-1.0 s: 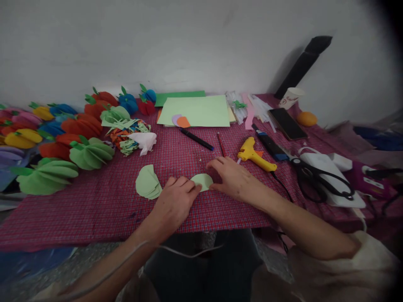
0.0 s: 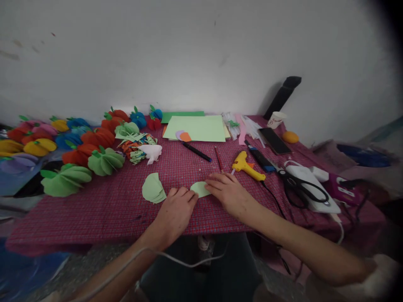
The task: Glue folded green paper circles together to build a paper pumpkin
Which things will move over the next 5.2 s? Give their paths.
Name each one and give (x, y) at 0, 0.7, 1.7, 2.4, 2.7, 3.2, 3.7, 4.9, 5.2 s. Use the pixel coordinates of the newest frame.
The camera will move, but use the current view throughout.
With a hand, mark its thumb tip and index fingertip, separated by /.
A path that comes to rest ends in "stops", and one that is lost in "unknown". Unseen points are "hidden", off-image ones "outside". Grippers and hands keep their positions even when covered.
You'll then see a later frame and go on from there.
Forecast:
left hand: (192, 204)/(199, 197) (188, 202)/(194, 202) (206, 224)/(199, 196) (196, 220)/(197, 205) (201, 214)/(197, 201) (198, 216)/(199, 203) (199, 191)/(198, 191) (201, 173)/(200, 177) (197, 176)/(196, 174)
right hand: (213, 192)/(203, 189) (208, 192)/(196, 190) (216, 199)/(202, 196) (196, 183)/(196, 176) (197, 180)/(197, 175) unknown

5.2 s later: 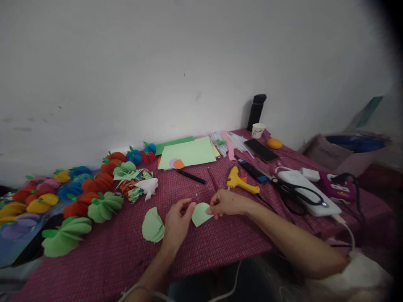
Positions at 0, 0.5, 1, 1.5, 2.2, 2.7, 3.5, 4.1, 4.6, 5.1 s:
yellow hot glue gun: (237, 180) (237, 180) (237, 180) (237, 180) (237, 180) (237, 180) (237, 180) (237, 173) (218, 200) (219, 206)
folded light green paper circle: (201, 214) (207, 216) (205, 215) (207, 216) (206, 217) stops
left hand: (193, 204)/(193, 201) (217, 247)/(207, 217) (222, 267)/(208, 223) (225, 272)/(208, 221) (225, 266)/(206, 218) (226, 262)/(206, 218) (233, 256)/(215, 228) (233, 264)/(220, 231) (234, 264)/(218, 228) (221, 254)/(216, 229)
right hand: (207, 212)/(214, 217) (220, 227)/(209, 216) (215, 247)/(207, 224) (213, 249)/(203, 227) (209, 235)/(202, 219) (224, 221)/(213, 208) (247, 188)/(240, 177) (244, 191)/(236, 184) (224, 215)/(222, 215) (223, 220)/(227, 221)

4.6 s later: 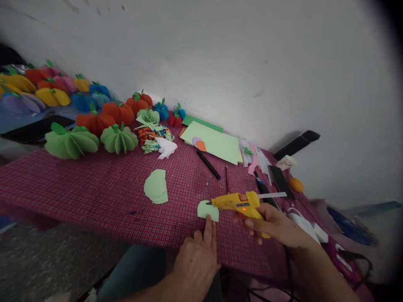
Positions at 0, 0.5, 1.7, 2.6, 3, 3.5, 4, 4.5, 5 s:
yellow hot glue gun: (242, 204) (236, 208) (231, 210) (230, 211) (230, 204) (229, 208) (234, 202) (231, 207) (231, 202)
left hand: (214, 264)/(214, 225) (208, 249)/(213, 224) stops
right hand: (245, 222)/(235, 219) (237, 225)/(235, 226) (232, 228)/(224, 223) (232, 229)/(226, 226) (231, 220)/(233, 226) (231, 224)/(229, 226) (233, 217)/(236, 222) (231, 223)/(231, 225) (230, 217)/(232, 221)

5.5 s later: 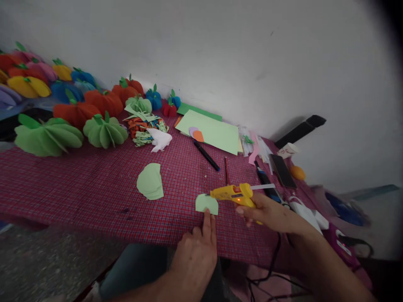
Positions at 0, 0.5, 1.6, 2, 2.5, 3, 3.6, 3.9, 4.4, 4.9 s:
yellow hot glue gun: (237, 194) (243, 197) (252, 211) (252, 213) (252, 214) (248, 202) (240, 195) (236, 194) (230, 198) (228, 202)
right hand: (236, 210)/(238, 213) (242, 212)/(242, 213) (253, 229)/(247, 227) (254, 231)/(242, 222) (254, 231)/(245, 225) (248, 218)/(245, 218) (239, 210)/(240, 211) (235, 209)/(235, 210) (229, 214)/(226, 212) (231, 220)/(238, 225)

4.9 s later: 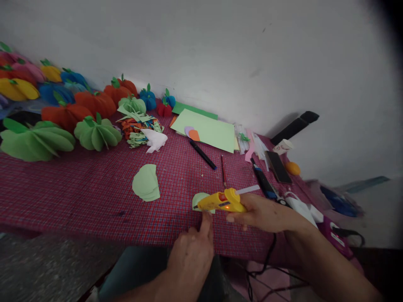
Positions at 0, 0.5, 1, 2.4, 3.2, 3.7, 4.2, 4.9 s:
yellow hot glue gun: (225, 200) (225, 194) (229, 190) (244, 198) (248, 210) (247, 209) (270, 194) (245, 187)
left hand: (201, 240)/(207, 217) (200, 240)/(208, 216) (200, 240)/(208, 216) (200, 240)/(208, 215) (201, 242)/(207, 216) (200, 241)/(208, 216) (209, 248)/(209, 214) (144, 183)/(158, 178)
right hand: (227, 218)/(234, 222) (225, 212)/(223, 210) (228, 206)/(229, 207) (245, 214)/(241, 213) (252, 228)/(249, 227) (249, 227)/(247, 226) (263, 212)/(262, 209) (245, 197)/(247, 182)

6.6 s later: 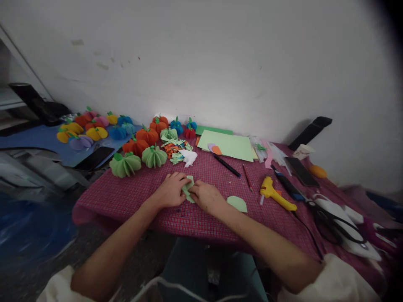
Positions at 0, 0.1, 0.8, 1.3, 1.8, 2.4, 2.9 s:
folded light green paper circle: (188, 186) (188, 186) (231, 193) (244, 198) (242, 199) (241, 202) (241, 203)
left hand: (184, 193)/(192, 182) (182, 193)/(191, 178) (225, 194)/(218, 204) (223, 200)/(233, 197) (220, 204)/(233, 205) (224, 205)/(234, 191) (227, 207)/(234, 193)
right hand: (192, 194)/(191, 196) (193, 190)/(192, 194) (234, 191)/(236, 196) (247, 195)/(245, 198) (246, 197)/(244, 200) (245, 199)/(244, 202) (243, 200)/(243, 202)

